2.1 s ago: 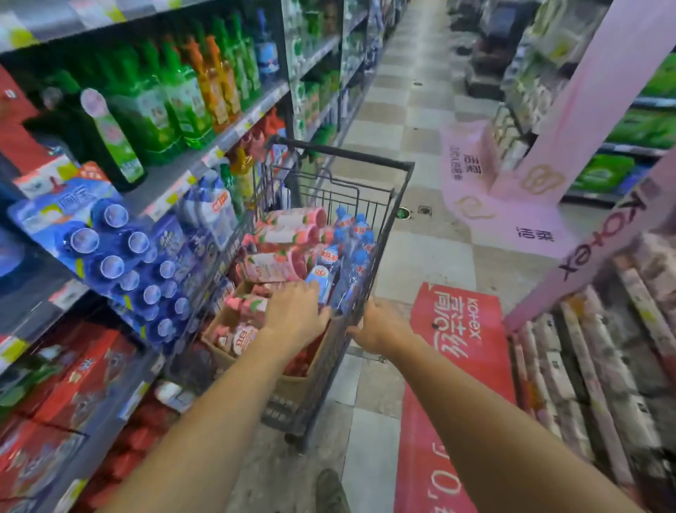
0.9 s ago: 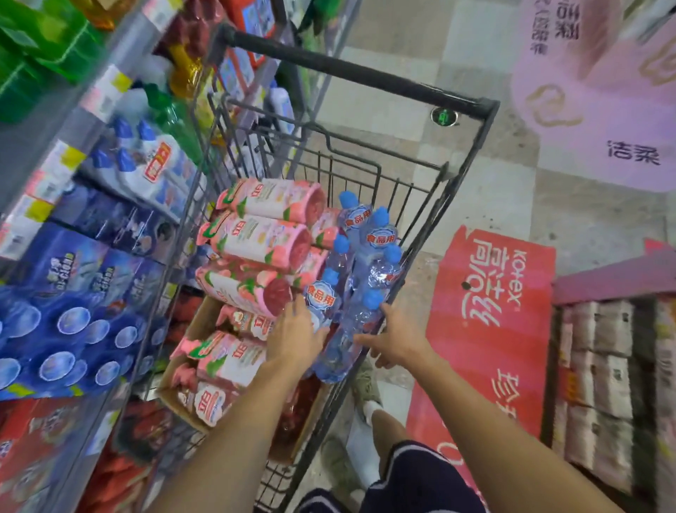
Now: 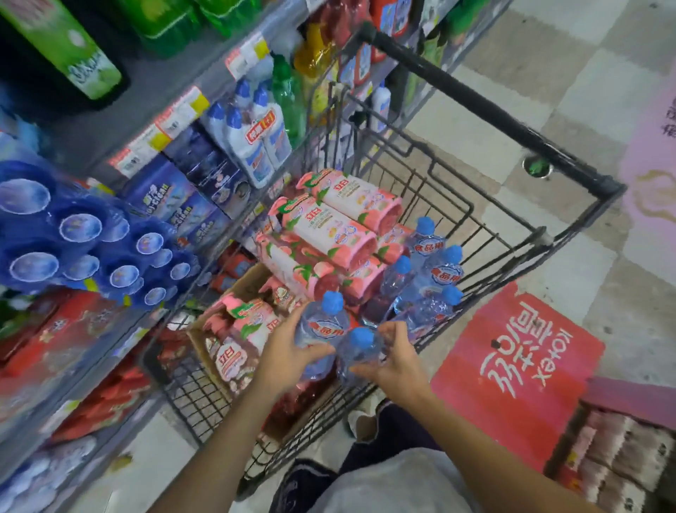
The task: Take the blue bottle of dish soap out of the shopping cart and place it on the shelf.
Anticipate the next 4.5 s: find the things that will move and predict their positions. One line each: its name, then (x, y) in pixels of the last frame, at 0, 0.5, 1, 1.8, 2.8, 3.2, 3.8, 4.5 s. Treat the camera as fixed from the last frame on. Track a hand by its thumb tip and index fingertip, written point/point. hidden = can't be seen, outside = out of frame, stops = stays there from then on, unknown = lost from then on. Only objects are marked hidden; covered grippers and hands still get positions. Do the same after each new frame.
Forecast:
blue dish soap bottle: (319, 336) (136, 510) hidden hidden hidden hidden hidden hidden
blue dish soap bottle: (358, 356) (226, 443) outside hidden hidden hidden hidden hidden
left hand: (333, 350)/(323, 306) (168, 494)/(122, 454) unknown
right hand: (353, 371)/(376, 339) (214, 460)/(225, 408) outside unknown

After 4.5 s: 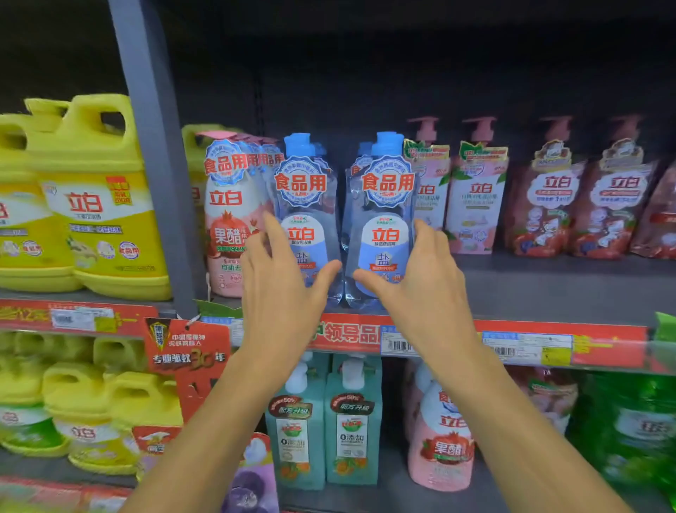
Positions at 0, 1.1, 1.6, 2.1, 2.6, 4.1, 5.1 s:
blue dish soap bottle: (304, 224) (317, 204) (315, 204) stops
blue dish soap bottle: (381, 224) (382, 224) (383, 225) (381, 224) (375, 217) (364, 209) hidden
left hand: (336, 258)/(264, 205) (337, 230)/(295, 200) (328, 235)/(286, 199) (338, 292)/(308, 288) (339, 293)/(303, 311) (336, 297)/(302, 310) outside
right hand: (354, 273)/(407, 223) (364, 278)/(406, 228) (362, 279)/(407, 235) (362, 277)/(403, 243) (362, 263)/(396, 238) (359, 278)/(390, 276) outside

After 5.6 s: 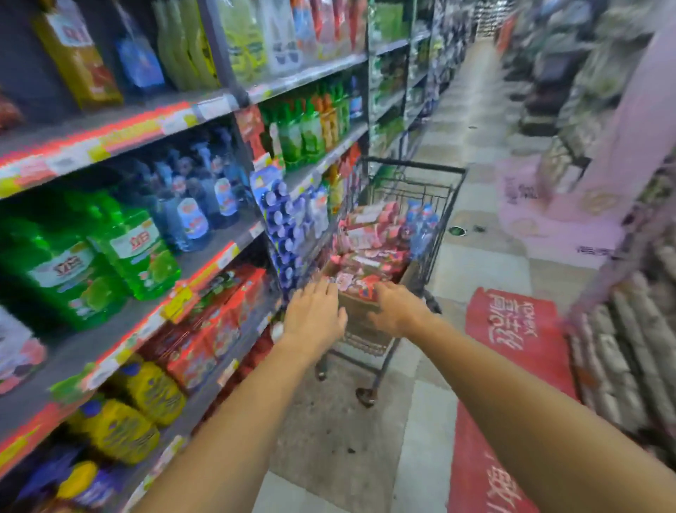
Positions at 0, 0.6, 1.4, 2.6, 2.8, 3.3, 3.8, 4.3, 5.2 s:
blue dish soap bottle: hidden (407, 232) (407, 232) (407, 235) (405, 232) (386, 233) (381, 280) (359, 439) hidden
blue dish soap bottle: hidden (425, 237) (425, 237) (421, 245) (424, 243) (398, 229) (372, 265) (330, 367) hidden
left hand: (343, 306)/(333, 288) (419, 240)/(411, 233) (416, 219)/(411, 216) (412, 229)/(400, 229) (411, 230)/(400, 224) (399, 223)/(378, 227) (389, 262)/(357, 267) (359, 403)/(314, 468) unknown
right hand: (367, 313)/(374, 292) (430, 253)/(436, 246) (425, 218)/(430, 215) (424, 232)/(418, 229) (428, 234)/(419, 229) (405, 224)/(397, 211) (380, 252)/(355, 239) (356, 344)/(301, 347) unknown

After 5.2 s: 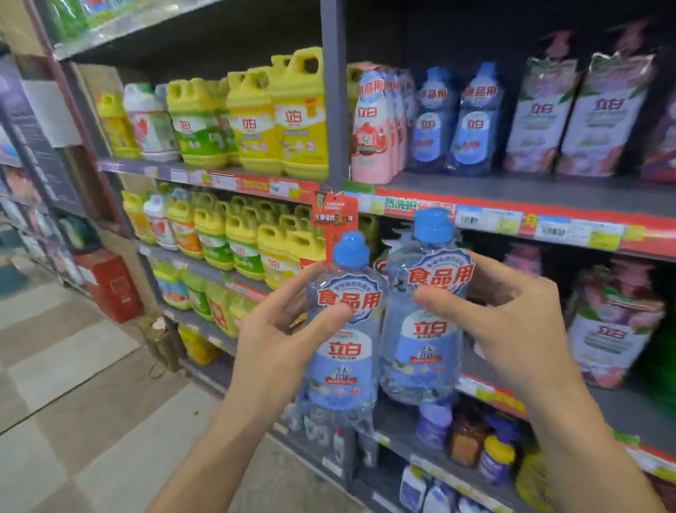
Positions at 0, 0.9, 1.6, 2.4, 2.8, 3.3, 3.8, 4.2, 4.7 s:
blue dish soap bottle: (344, 336) (400, 134) (423, 125) (420, 131) (419, 129) (423, 128) (424, 124) stops
blue dish soap bottle: (425, 313) (435, 110) (478, 121) (469, 124) stops
left hand: (359, 312)/(336, 263) (399, 97)/(406, 94) (424, 88)/(429, 92) (417, 101)/(424, 101) (427, 135)/(408, 116) (442, 159)/(401, 125) (437, 158)/(405, 135) (438, 157)/(403, 133) (430, 160)/(402, 130)
right hand: (422, 300)/(426, 268) (444, 87)/(455, 77) (481, 91)/(490, 88) (463, 110)/(498, 101) (444, 154)/(505, 120) (447, 163)/(502, 129) (450, 166)/(499, 129) (450, 168)/(497, 135) (451, 171)/(494, 145)

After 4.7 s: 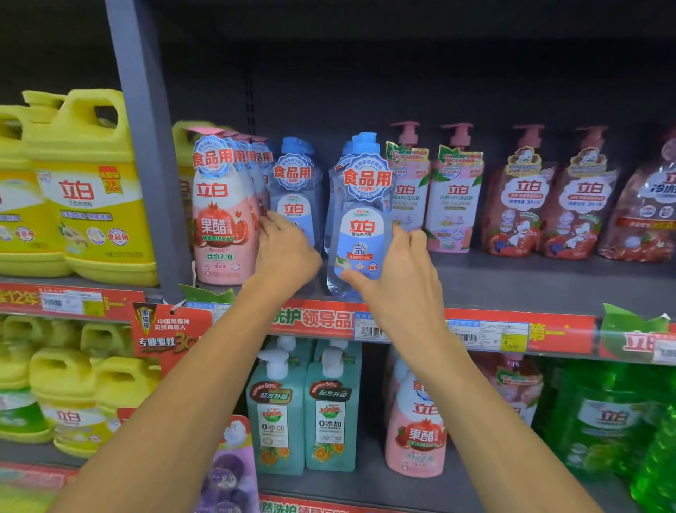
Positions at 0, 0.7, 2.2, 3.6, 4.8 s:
blue dish soap bottle: (360, 219) (352, 213) (345, 214) hidden hidden
left hand: (307, 248)/(266, 210) (308, 299)/(285, 289) (346, 411)/(327, 342) unknown
right hand: (340, 270)/(383, 236) (340, 258)/(377, 229) (385, 400)/(413, 341) unknown

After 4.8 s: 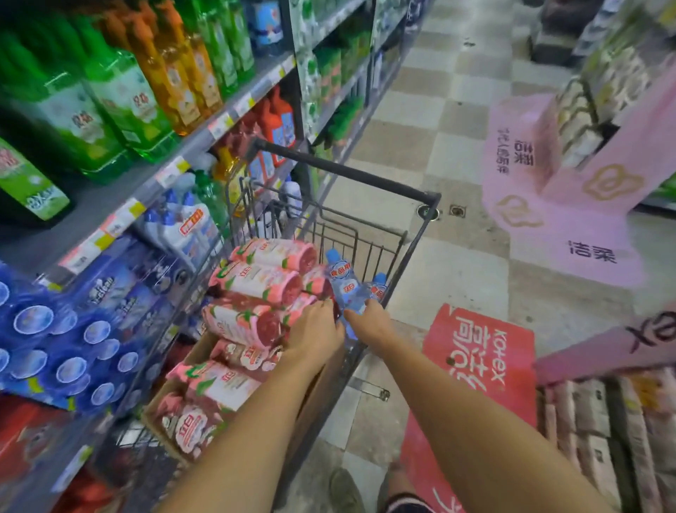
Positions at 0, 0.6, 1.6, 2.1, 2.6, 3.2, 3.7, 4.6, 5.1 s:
blue dish soap bottle: (344, 283) (344, 283) (339, 278) (334, 275) (331, 271) (329, 267) (309, 277) (241, 367) outside
blue dish soap bottle: (369, 298) (369, 298) (363, 306) (363, 310) (359, 316) (338, 332) (337, 335) (295, 328) outside
left hand: (339, 316)/(334, 310) (337, 285)/(327, 269) (349, 285)/(328, 277) (342, 288)/(325, 270) (337, 284)/(322, 265) (331, 279)/(320, 260) (313, 284)/(295, 270) (268, 372)/(224, 362) outside
right hand: (351, 311)/(356, 312) (351, 281)/(383, 288) (355, 286)/(383, 296) (355, 289)/(382, 300) (349, 298)/(378, 310) (335, 312)/(353, 319) (328, 312)/(353, 321) (301, 337)/(294, 304) outside

